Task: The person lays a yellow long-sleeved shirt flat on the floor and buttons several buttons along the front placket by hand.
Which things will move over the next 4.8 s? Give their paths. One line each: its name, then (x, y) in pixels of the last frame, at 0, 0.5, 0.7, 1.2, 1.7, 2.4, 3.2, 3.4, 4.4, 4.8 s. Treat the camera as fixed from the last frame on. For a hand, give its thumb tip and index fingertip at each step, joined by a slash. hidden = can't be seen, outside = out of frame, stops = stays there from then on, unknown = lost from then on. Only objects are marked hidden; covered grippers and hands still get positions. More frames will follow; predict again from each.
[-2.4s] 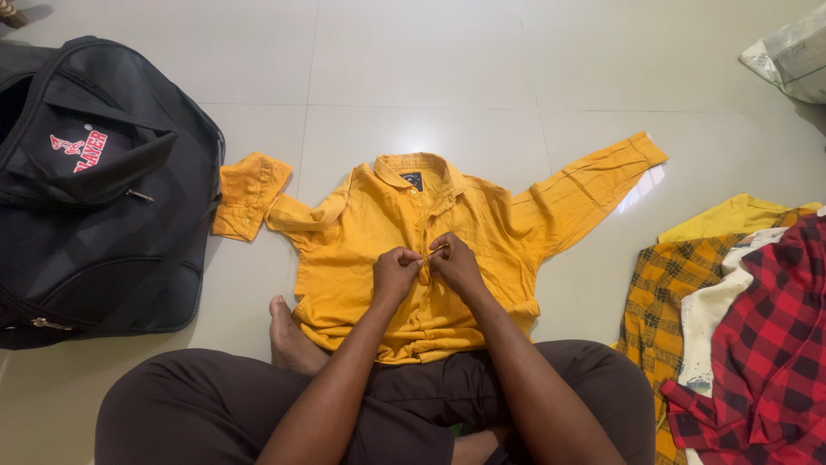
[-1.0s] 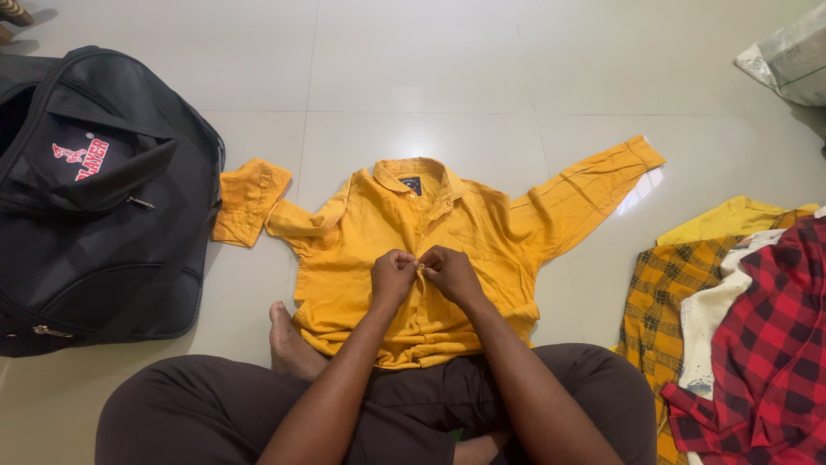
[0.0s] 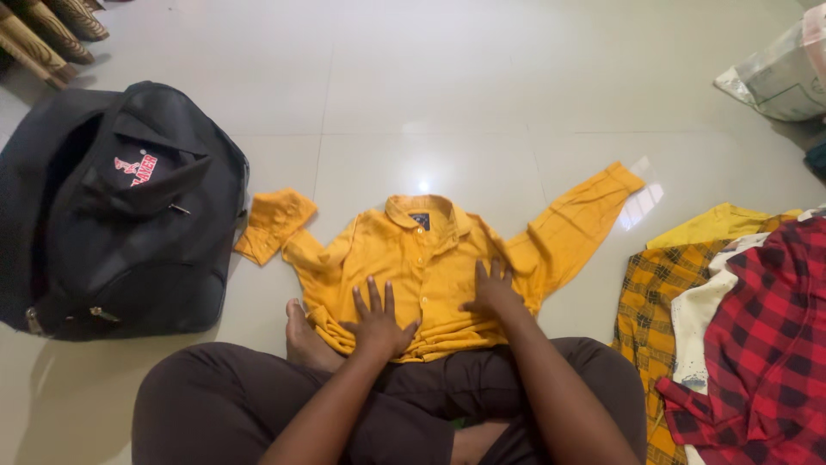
left hand: (417, 322)/(387, 283) (398, 321)/(367, 284) (392, 283)/(372, 267) (410, 265)/(408, 263) (415, 265)/(412, 265) (416, 258)/(405, 253) (423, 265)/(406, 247) (419, 263)/(408, 253) (418, 258)/(415, 256) (419, 260)/(415, 256)
right hand: (462, 311)/(480, 262) (462, 301)/(477, 279) (442, 271)/(454, 267) (419, 265)/(424, 266) (431, 263)/(424, 258) (426, 265)/(418, 257) (422, 255)/(423, 263) (422, 256)/(424, 261) (426, 258)/(429, 245) (426, 258)/(431, 244)

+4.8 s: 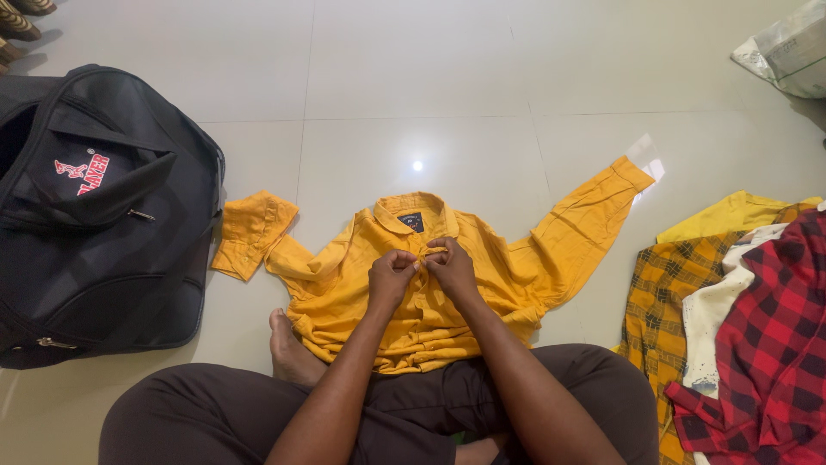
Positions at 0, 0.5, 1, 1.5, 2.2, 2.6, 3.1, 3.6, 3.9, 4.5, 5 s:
yellow long-sleeved button-up shirt: (418, 291) (420, 291) (419, 290) (419, 290) (418, 290) (419, 290) (418, 291) (419, 291) (415, 292) (419, 276) (400, 251)
left hand: (417, 264)/(413, 259) (418, 264)/(414, 260) (419, 264)/(414, 261) (415, 263)/(411, 262) (414, 258)/(412, 260) (414, 259)/(412, 264) (411, 260)/(406, 256) (412, 260)/(403, 251) (410, 262)/(405, 255) (390, 250)/(370, 223) (362, 206)/(332, 187)
right hand: (426, 262)/(430, 246) (427, 262)/(432, 248) (428, 261)/(435, 250) (425, 261)/(431, 252) (422, 263)/(430, 251) (418, 266)/(427, 256) (418, 265)/(425, 256) (418, 269)/(425, 258) (418, 266)/(419, 261) (518, 284)/(534, 283) (466, 238)/(467, 229)

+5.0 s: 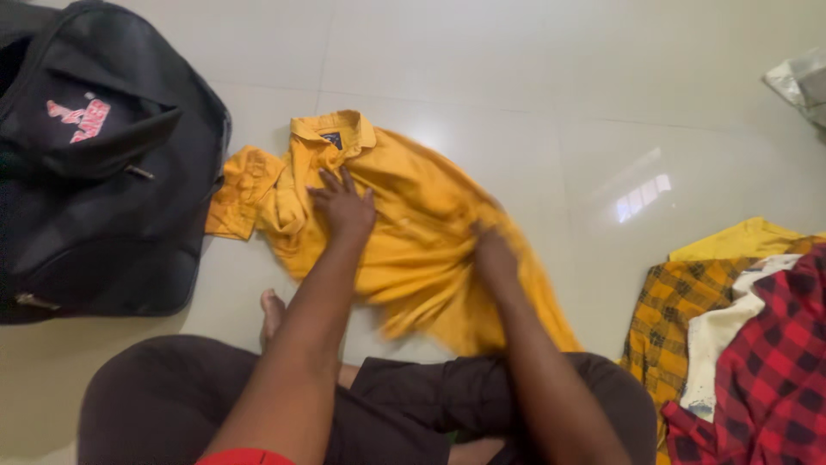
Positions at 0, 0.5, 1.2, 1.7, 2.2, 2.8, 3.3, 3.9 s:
yellow long-sleeved button-up shirt: (407, 239) (428, 238) (398, 287) (419, 242) (446, 173) (449, 176) (446, 201) (441, 206)
left hand: (370, 188)/(339, 166) (299, 289)/(308, 237) (229, 212)/(222, 203) (307, 126)/(273, 86) (424, 284)/(431, 278) (400, 249)/(402, 243) (326, 308)/(332, 302) (329, 291)/(326, 277)
right hand: (476, 231)/(477, 221) (440, 311)/(445, 273) (365, 401)/(360, 372) (569, 231)/(564, 212) (497, 278)/(509, 247) (591, 221)/(587, 218) (561, 292)/(557, 285) (543, 253)/(546, 257)

